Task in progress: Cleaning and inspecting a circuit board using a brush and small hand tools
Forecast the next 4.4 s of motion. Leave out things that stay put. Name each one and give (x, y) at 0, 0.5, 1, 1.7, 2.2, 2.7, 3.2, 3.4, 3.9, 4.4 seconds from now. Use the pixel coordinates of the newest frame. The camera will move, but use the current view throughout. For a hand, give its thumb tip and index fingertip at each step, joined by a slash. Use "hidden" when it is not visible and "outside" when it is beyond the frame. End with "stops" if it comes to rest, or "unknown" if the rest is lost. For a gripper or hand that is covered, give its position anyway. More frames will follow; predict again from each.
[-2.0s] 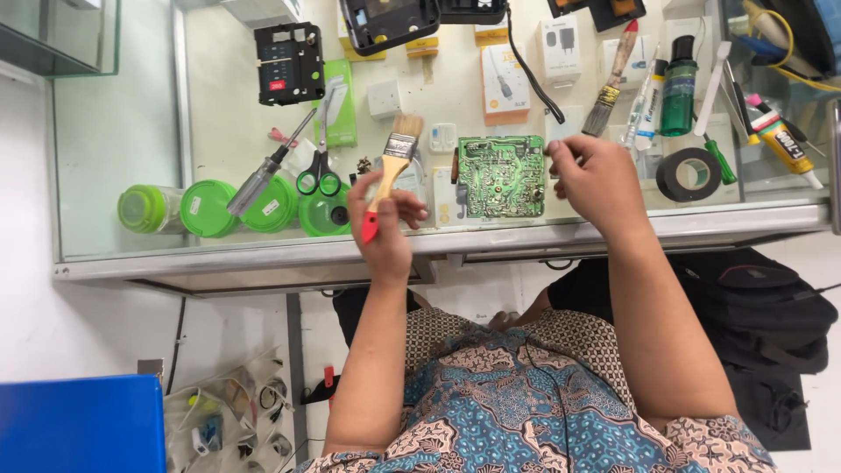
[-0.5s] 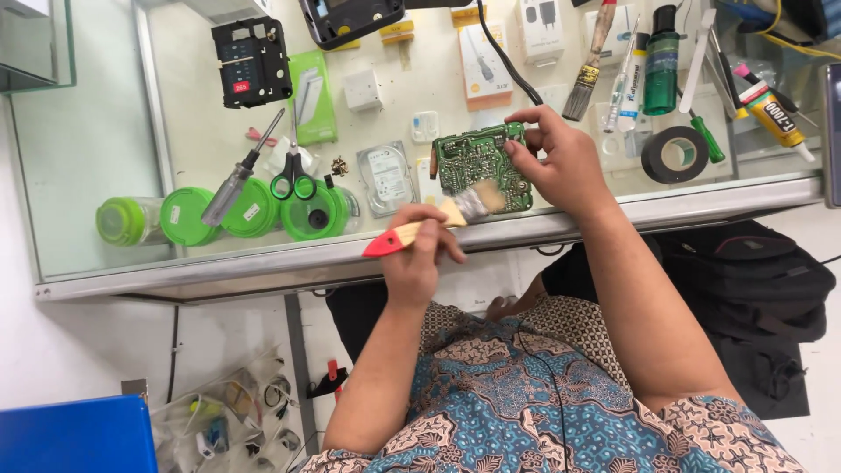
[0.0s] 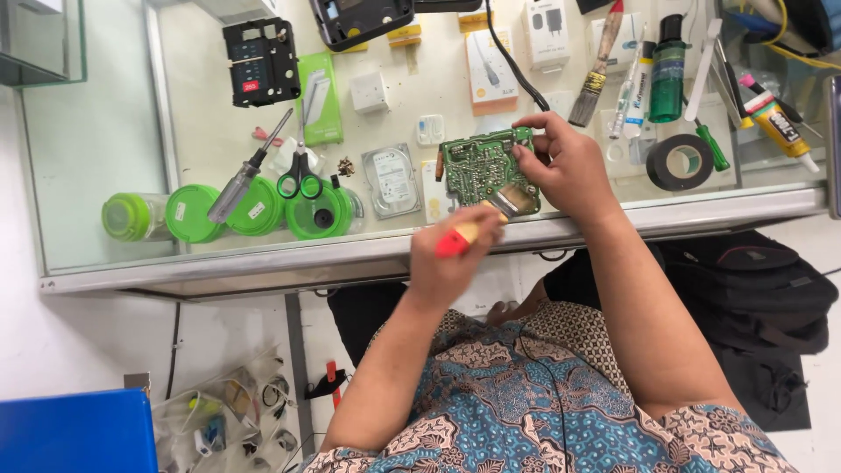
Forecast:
wooden paintbrush with red tip and light bristles: (484, 219) (439, 196) (394, 195) (412, 185) stops
small green bottle with black cap: (668, 75) (668, 75) (668, 75) (668, 75) (694, 59) (509, 292) (537, 333) (534, 348) (475, 290) (431, 195)
left hand: (490, 218)/(489, 212) (443, 180)/(444, 178) (418, 185)/(420, 177) (396, 218)/(410, 176) (394, 223)/(393, 195) (500, 260)/(524, 249) (517, 317)/(556, 315) (534, 345)/(546, 361) (491, 308)/(484, 270) (442, 207)/(436, 171)
right hand: (520, 150)/(519, 127) (518, 151)/(516, 128) (521, 148)/(520, 128) (557, 133)/(559, 110) (665, 73)/(696, 63) (521, 298)/(504, 264) (555, 328)/(526, 342) (529, 344)/(503, 315) (539, 233)/(525, 248) (523, 218)/(537, 139)

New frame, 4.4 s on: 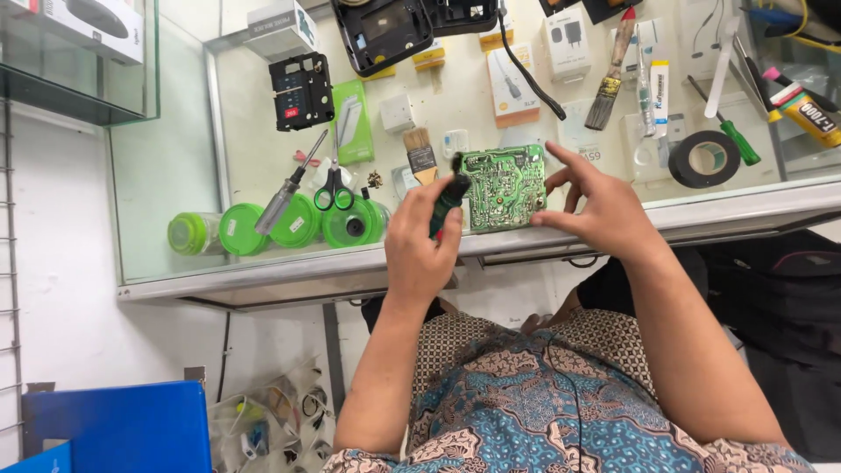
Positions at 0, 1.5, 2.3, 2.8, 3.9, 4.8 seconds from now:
wooden paintbrush with red tip and light bristles: (424, 175) (424, 175) (424, 175) (410, 185) (478, 214) (435, 203)
green circuit board: (505, 188) (505, 188) (505, 188) (497, 189) (517, 178) (521, 177)
small green bottle with black cap: (448, 201) (444, 108) (460, 101) stops
left hand: (457, 210)/(451, 178) (455, 106)/(439, 65) (419, 191)/(419, 166) (430, 212)/(430, 178) (494, 208)/(500, 193) (469, 207)/(480, 196)
right hand: (538, 219)/(549, 144) (537, 236)/(546, 142) (542, 237)/(557, 135) (524, 163)/(530, 142) (553, 148)/(553, 135) (544, 145)/(539, 127)

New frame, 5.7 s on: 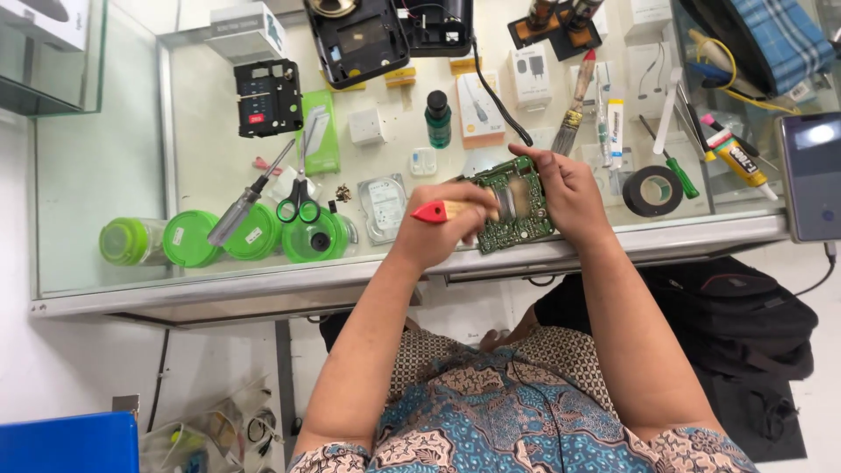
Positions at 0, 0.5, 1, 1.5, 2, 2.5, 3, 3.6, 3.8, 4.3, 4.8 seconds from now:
wooden paintbrush with red tip and light bristles: (470, 206) (477, 194) (497, 212) (488, 237) (487, 239) (486, 248) (495, 245) (446, 204) (479, 234) (477, 225) (464, 230)
green circuit board: (513, 205) (516, 205) (524, 205) (509, 190) (511, 190) (512, 189) (512, 183) (513, 191) (511, 191) (512, 187) (508, 182)
left hand: (478, 206)/(491, 197) (491, 202)/(503, 192) (502, 220)/(517, 208) (505, 257)/(512, 245) (504, 250)/(511, 243) (501, 254)/(509, 247) (508, 241)/(513, 238) (461, 210)/(474, 202) (474, 223)/(488, 214) (491, 229)/(503, 221) (487, 245)/(491, 242)
right hand: (547, 153)/(519, 150) (556, 146)/(510, 144) (580, 139)/(517, 138) (580, 147)/(529, 147) (565, 143)/(530, 142) stops

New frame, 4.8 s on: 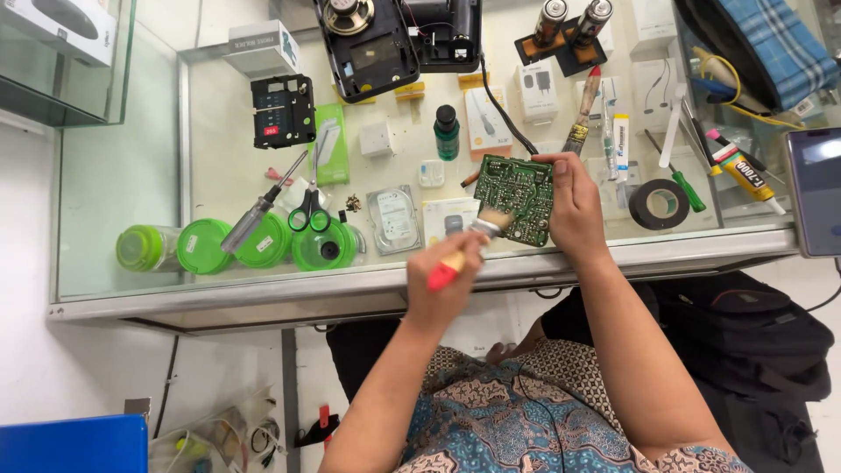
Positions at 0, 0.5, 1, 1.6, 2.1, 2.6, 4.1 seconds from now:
wooden paintbrush with red tip and light bristles: (470, 244) (379, 252) (385, 246) (387, 249) (398, 247) (460, 249) (509, 226)
green circuit board: (514, 198) (531, 194) (529, 171) (558, 171) (553, 180) (527, 217) (527, 220)
left hand: (494, 260)/(497, 257) (364, 250)/(383, 241) (368, 245)/(385, 234) (372, 249)/(388, 237) (387, 252)/(396, 234) (467, 243)/(475, 235) (523, 246)/(533, 240)
right hand: (565, 164)/(537, 162) (595, 166)/(565, 154) (571, 178)/(576, 152) (569, 199)/(593, 166) (558, 206)/(579, 164) (605, 181)/(534, 174) (614, 192)/(529, 180)

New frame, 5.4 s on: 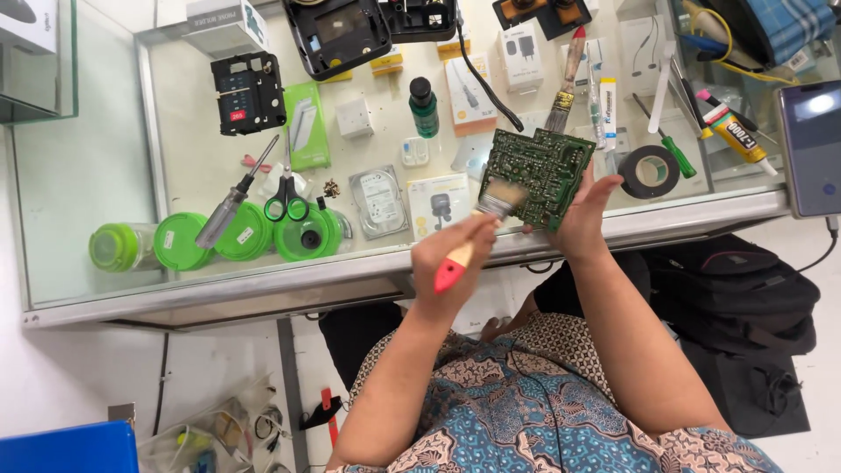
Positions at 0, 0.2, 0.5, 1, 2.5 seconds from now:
wooden paintbrush with red tip and light bristles: (480, 230) (477, 235) (490, 239) (492, 237) (463, 210)
left hand: (505, 246)/(507, 237) (505, 242)/(508, 235) (509, 235)/(513, 230) (499, 232)/(499, 231) (487, 213)/(490, 203)
right hand: (618, 176)/(568, 129) (611, 181)/(567, 127) (601, 184)/(563, 127) (611, 180)/(569, 131) (608, 161)/(540, 139)

